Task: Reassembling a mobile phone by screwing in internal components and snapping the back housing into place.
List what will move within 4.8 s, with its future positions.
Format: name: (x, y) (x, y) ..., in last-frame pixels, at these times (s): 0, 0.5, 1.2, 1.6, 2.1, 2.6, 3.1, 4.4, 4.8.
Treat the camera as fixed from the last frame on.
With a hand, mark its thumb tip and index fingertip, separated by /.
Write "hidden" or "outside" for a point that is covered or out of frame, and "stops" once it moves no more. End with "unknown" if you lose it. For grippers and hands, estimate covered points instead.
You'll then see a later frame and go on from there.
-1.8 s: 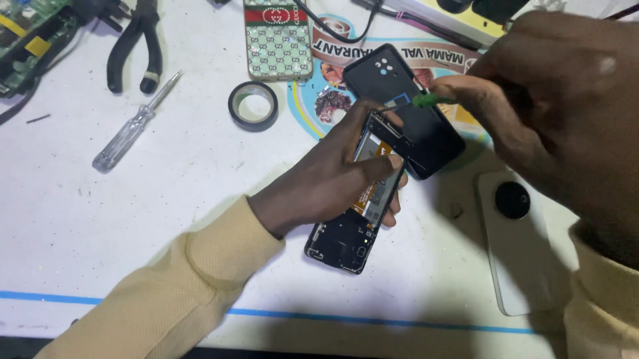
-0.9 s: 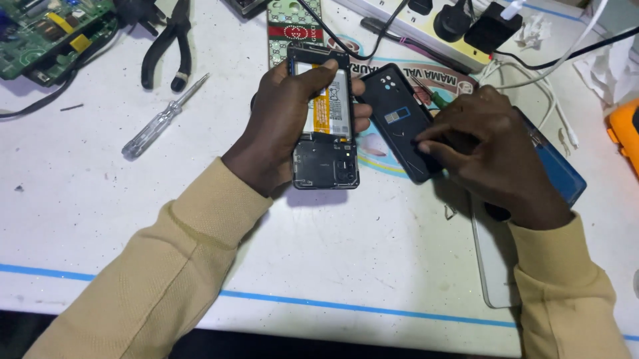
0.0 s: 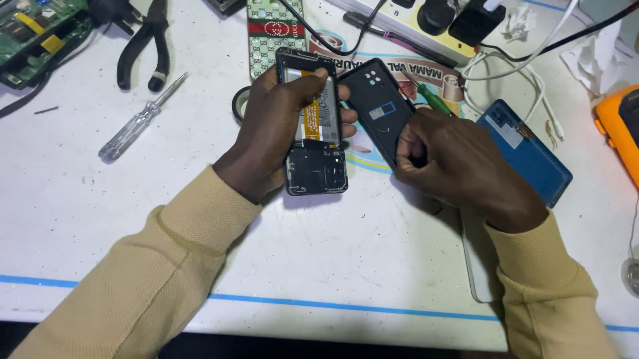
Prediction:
opened black smartphone with exposed battery: (313, 123) (315, 126) (307, 118) (307, 118) (310, 109) (343, 85) (400, 149) (378, 123) (393, 135)
left hand: (328, 72)/(327, 79) (332, 79)/(329, 82) (322, 65)/(321, 66) (322, 64)/(321, 67) (311, 48)/(316, 48) (306, 32)/(328, 34) (380, 108)/(430, 151) (392, 165)/(386, 86) (408, 165)/(403, 91)
right hand: (407, 169)/(407, 161) (418, 166)/(418, 152) (383, 143)/(374, 130) (399, 136)/(399, 135) (390, 130)/(389, 111) (402, 126)/(398, 93) (467, 91)/(464, 69) (412, 123)/(407, 120) (429, 122)/(425, 126)

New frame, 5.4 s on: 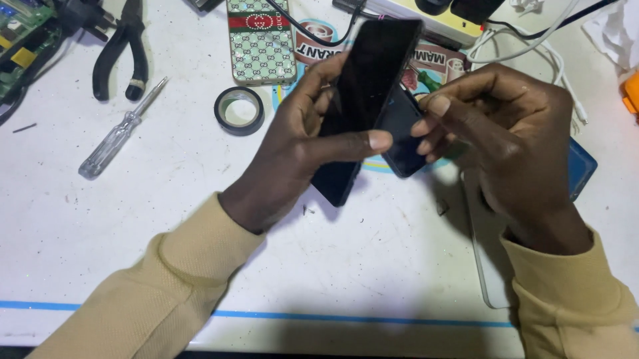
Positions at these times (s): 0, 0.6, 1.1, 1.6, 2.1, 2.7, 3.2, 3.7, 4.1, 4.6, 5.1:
opened black smartphone with exposed battery: (364, 110) (295, 82) (309, 97) (331, 115) (320, 101) (305, 95) (312, 102) (314, 104) (315, 108) (345, 118) (353, 131)
blue phone back housing: (579, 168) (579, 168) (579, 168) (536, 150) (510, 149) (346, 141) (395, 125) (399, 120) (393, 117) hidden (383, 79)
left hand: (384, 142)/(371, 58) (285, 47)/(319, 65) (313, 61)/(340, 54) (365, 111)/(385, 113) (359, 140)/(364, 99) (354, 119)/(330, 78) (364, 121)/(340, 81) (363, 123)/(342, 85) (364, 122)/(346, 85) (391, 142)/(401, 102) (386, 153)/(376, 121)
right hand: (432, 100)/(431, 108) (411, 114)/(421, 91) (522, 95)/(534, 80) (553, 117)/(558, 118) (548, 114)/(559, 87) (411, 113)/(420, 85) (409, 109)/(417, 89) (404, 118)/(418, 75) (414, 105)/(423, 93) (432, 84)/(430, 71) (398, 104)/(392, 92)

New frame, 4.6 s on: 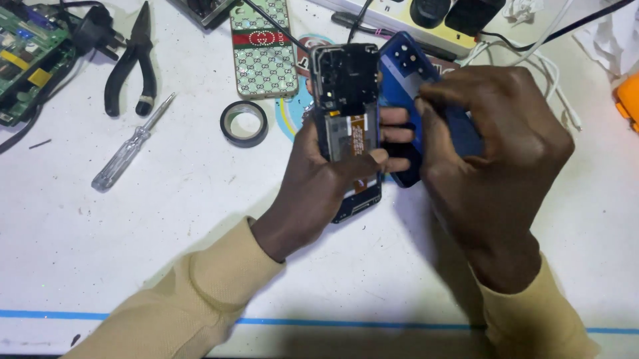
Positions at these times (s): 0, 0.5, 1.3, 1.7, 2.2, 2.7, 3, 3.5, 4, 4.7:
opened black smartphone with exposed battery: (347, 130) (354, 140) (338, 134) (343, 139) (360, 152) (368, 155) (364, 155) (373, 160) (380, 157) (364, 159)
blue phone back housing: (424, 105) (403, 114) (396, 146) (405, 149) (397, 127) (400, 179) (401, 179) (396, 179) (401, 176) (402, 190)
left hand: (392, 152)/(401, 113) (386, 162)/(376, 131) (389, 153)/(384, 116) (395, 155)/(392, 117) (327, 103)/(403, 87) (338, 109)/(397, 92) (334, 108)/(389, 91) (347, 113)/(398, 89) (353, 126)/(382, 96) (324, 109)/(390, 106)
right hand: (429, 96)/(428, 84) (397, 115)/(391, 105) (391, 124)/(390, 95) (408, 129)/(401, 117) (376, 128)/(380, 123) (372, 127)/(379, 126) (370, 124)/(381, 126) (379, 128)/(383, 132) (385, 139)/(384, 136) (383, 135)/(382, 126)

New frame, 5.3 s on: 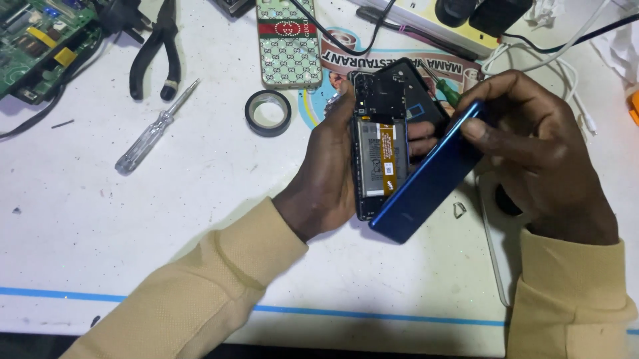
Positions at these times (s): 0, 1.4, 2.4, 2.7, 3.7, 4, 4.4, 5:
opened black smartphone with exposed battery: (381, 146) (352, 194) (352, 194) (352, 194) (352, 194) (352, 194) (358, 190) (362, 196)
blue phone back housing: (431, 172) (387, 144) (338, 123) (335, 123) (338, 123) (336, 122) (333, 119) (354, 140)
left hand: (349, 87)/(421, 105) (367, 188)/(384, 126) (309, 139)/(333, 102) (307, 140)/(331, 93) (358, 162)/(354, 156) (362, 155)/(358, 160) (359, 155)/(359, 154) (359, 151)/(361, 153)
right hand: (470, 131)/(473, 106) (430, 96)/(411, 87) (368, 152)/(366, 137) (363, 158)/(359, 131) (367, 154)/(364, 149) (382, 149)/(372, 139) (394, 203)/(388, 163) (392, 201)/(390, 167)

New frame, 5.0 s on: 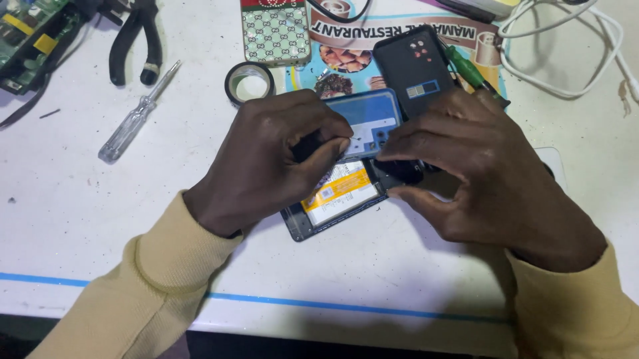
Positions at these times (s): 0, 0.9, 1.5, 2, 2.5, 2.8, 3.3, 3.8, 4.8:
opened black smartphone with exposed battery: (349, 187) (334, 234) (337, 183) stops
blue phone back housing: (339, 125) (315, 95) (314, 106) stops
left hand: (345, 138)/(348, 140) (314, 115)/(323, 113) (347, 146)/(348, 147) (360, 148)/(350, 155) (367, 147)/(349, 157) (364, 148)/(346, 159) (360, 156)/(341, 165) (353, 157)/(346, 164) (355, 163)/(349, 168)
right hand: (388, 192)/(383, 155) (392, 260)/(372, 191) (386, 218)/(379, 154) (386, 219)/(377, 154) (385, 221)/(378, 155) (388, 220)/(373, 160) (388, 219)/(374, 158) (390, 221)/(376, 157) (383, 219)/(374, 156)

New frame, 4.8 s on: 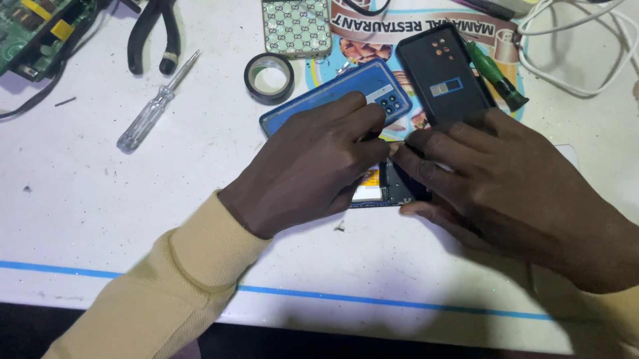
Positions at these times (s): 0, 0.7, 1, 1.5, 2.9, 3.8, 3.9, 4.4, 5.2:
opened black smartphone with exposed battery: (367, 183) (367, 183) (367, 183) (367, 183) (367, 183) (364, 126) (363, 124) (359, 139) (359, 130)
blue phone back housing: (336, 102) (349, 110) (342, 118) (335, 113) (347, 106) (359, 88) (358, 88) (354, 92) (357, 86)
left hand: (378, 155)/(373, 160) (353, 113)/(357, 107) (327, 112)/(294, 100) (314, 75)/(309, 75) (333, 67)/(327, 73) (339, 130)/(342, 104) (336, 120)/(344, 105) (334, 105)/(350, 100) (322, 93)/(347, 89)
right hand: (403, 212)/(395, 149) (406, 212)/(395, 153) (410, 214)/(405, 147) (406, 157)/(403, 131) (414, 232)/(411, 153) (439, 114)/(435, 113) (440, 111)/(435, 115) (402, 138)/(415, 105) (398, 176)/(419, 104)

